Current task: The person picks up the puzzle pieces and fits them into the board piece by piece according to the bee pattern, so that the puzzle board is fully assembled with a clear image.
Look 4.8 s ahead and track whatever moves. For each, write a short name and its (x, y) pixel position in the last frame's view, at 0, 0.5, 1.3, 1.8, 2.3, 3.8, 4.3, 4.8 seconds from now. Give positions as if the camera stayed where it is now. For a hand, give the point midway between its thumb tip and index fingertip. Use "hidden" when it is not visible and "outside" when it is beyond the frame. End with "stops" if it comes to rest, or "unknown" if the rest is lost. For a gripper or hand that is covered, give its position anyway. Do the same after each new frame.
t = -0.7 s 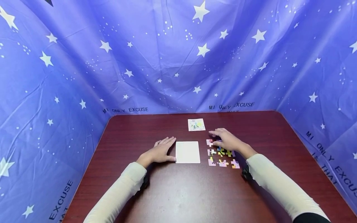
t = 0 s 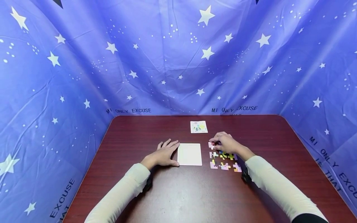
pink corner puzzle piece with red patch: (211, 145) (211, 145) (198, 145) (187, 146) (182, 147) stops
right hand: (214, 146) (214, 146) (201, 146) (190, 146) (186, 147) (193, 145) (215, 141) (224, 144)

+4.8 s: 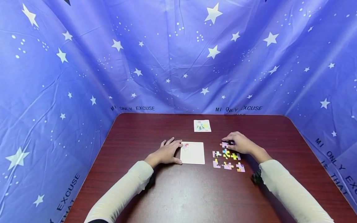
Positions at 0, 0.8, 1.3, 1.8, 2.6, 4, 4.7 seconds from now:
pink edge puzzle piece: (225, 145) (223, 144) (214, 144) (203, 144) (193, 146) stops
right hand: (228, 144) (227, 144) (217, 144) (206, 144) (196, 147) (197, 145) (214, 142)

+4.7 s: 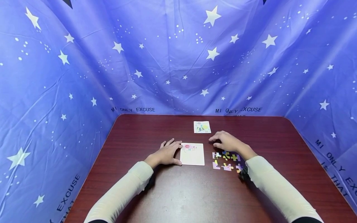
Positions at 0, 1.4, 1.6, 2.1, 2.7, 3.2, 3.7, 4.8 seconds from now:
pink corner puzzle piece: hidden (234, 146) (234, 147) (234, 147) (222, 144) (210, 144) (201, 147) (198, 147)
right hand: (214, 143) (238, 146) (238, 147) (237, 147) (226, 144) (213, 144) (204, 147) (199, 149)

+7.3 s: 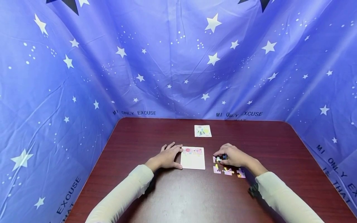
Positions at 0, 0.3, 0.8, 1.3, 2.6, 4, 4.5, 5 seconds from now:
pink and white puzzle piece with dark marks: (217, 160) (217, 160) (217, 159) (215, 159) (189, 156) (186, 157) stops
right hand: (220, 160) (220, 160) (219, 161) (218, 160) (192, 157) (189, 158) (188, 158) (195, 153)

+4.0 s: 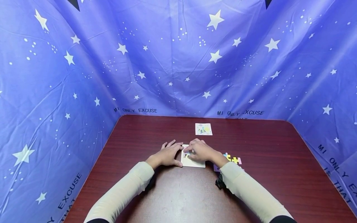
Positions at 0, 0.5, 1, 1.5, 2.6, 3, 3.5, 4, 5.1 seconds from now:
yellow and blue puzzle piece: (227, 156) (227, 156) hidden hidden (228, 157) (228, 158) (228, 157) (223, 155) (204, 154)
right hand: (189, 156) (189, 156) (196, 152) (211, 152) (230, 157) (231, 158) (230, 158) (226, 155) (206, 153)

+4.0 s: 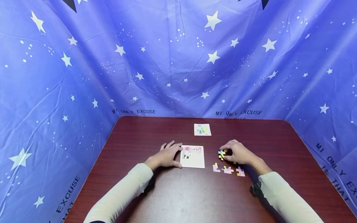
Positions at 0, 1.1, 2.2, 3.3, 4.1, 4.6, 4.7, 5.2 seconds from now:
yellow and blue puzzle piece: (221, 155) (203, 154) (194, 155) stops
right hand: (225, 155) (205, 154) (195, 156) stops

